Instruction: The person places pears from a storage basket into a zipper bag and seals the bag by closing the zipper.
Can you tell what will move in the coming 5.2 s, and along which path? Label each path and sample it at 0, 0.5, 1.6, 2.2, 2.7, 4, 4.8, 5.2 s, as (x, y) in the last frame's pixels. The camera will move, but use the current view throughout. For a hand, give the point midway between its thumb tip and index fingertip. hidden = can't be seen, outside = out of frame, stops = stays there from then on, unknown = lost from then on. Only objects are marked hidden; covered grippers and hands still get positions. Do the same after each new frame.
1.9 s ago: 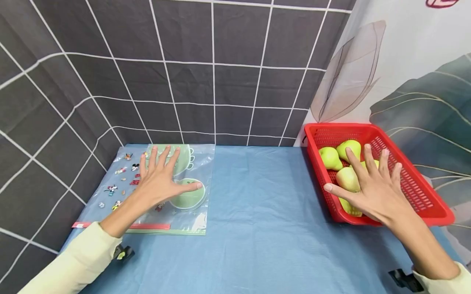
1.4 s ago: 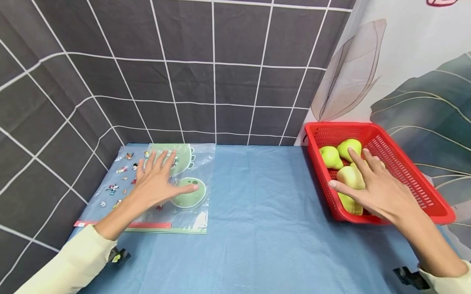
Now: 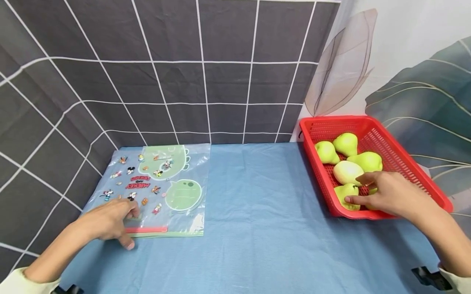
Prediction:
clear cartoon bag with red zipper: (135, 189) (135, 189) (134, 189) (137, 193) (144, 200) (169, 216) (190, 213) (203, 209)
green pear: (347, 196) (347, 196) (345, 194) (346, 194) (348, 192) (352, 192) (354, 188) (355, 186)
left hand: (135, 233) (127, 229) (127, 226) (132, 226) (154, 226) (215, 212) (230, 191) (239, 185)
right hand: (359, 192) (357, 201) (352, 197) (350, 195) (355, 191) (361, 189) (364, 184) (366, 182)

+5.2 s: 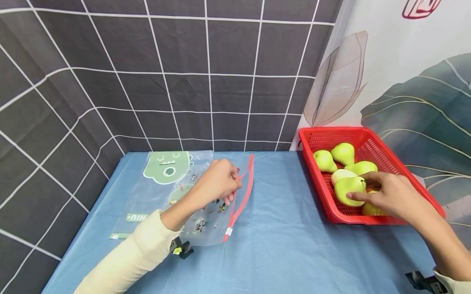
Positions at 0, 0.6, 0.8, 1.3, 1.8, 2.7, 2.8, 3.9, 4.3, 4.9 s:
clear cartoon bag with red zipper: (208, 204) (223, 199) (230, 195) (240, 185) (248, 179) (249, 181) (249, 181) (252, 181) stops
green pear: (350, 190) (352, 189) (353, 189) (352, 182) (346, 159) (301, 119) (298, 117) (286, 141) (292, 149) (286, 151)
left hand: (240, 188) (251, 176) (256, 169) (266, 154) (270, 147) (271, 147) (271, 147) (270, 144) (271, 144) (275, 144)
right hand: (361, 188) (365, 187) (364, 187) (362, 181) (355, 158) (313, 117) (310, 116) (293, 141) (289, 150) (282, 156)

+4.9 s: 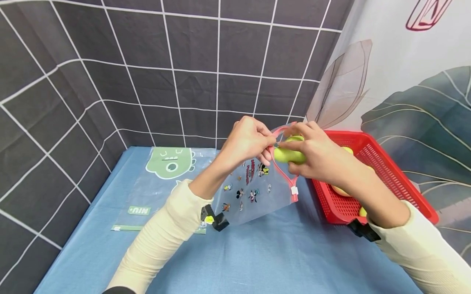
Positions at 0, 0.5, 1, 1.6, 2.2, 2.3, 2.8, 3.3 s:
clear cartoon bag with red zipper: (258, 181) (257, 176) (264, 170) (262, 167) (260, 166) stops
green pear: (291, 151) (291, 147) (259, 181) (250, 190) stops
left hand: (281, 144) (279, 139) (277, 139) (274, 137) (270, 136) (270, 136) (267, 136) (265, 136)
right hand: (288, 155) (285, 143) (292, 138) (311, 134) (319, 142) (323, 144) (340, 154) (354, 165)

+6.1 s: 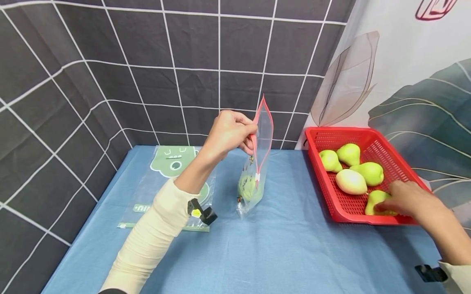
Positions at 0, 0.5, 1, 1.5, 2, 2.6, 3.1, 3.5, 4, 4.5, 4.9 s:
green pear: hidden hidden (391, 186) (386, 175) (373, 165) (358, 154) (346, 149) (335, 143) (331, 132) (324, 126) (322, 114)

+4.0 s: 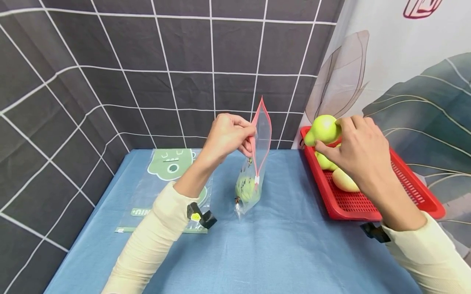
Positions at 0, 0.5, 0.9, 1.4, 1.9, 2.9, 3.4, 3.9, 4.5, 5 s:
green pear: (323, 131) (315, 124) (313, 113) (304, 101) (292, 100) (274, 117) (271, 124) (260, 162) (250, 185) (250, 185)
right hand: (334, 139) (326, 131) (323, 118) (316, 106) (304, 105) (285, 121) (282, 126) (283, 126) (288, 126) (292, 127)

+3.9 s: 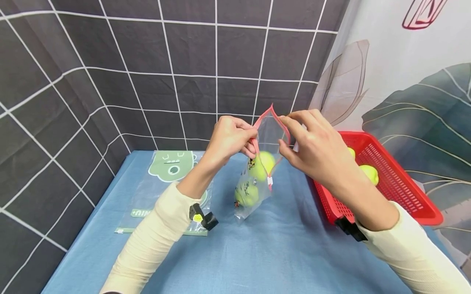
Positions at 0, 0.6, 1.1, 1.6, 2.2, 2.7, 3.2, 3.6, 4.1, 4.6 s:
green pear: (262, 165) (252, 187) stops
right hand: (286, 130) (290, 129) (294, 131) (301, 131) (310, 134) (312, 139) (314, 141) (327, 143) (336, 144) (341, 153)

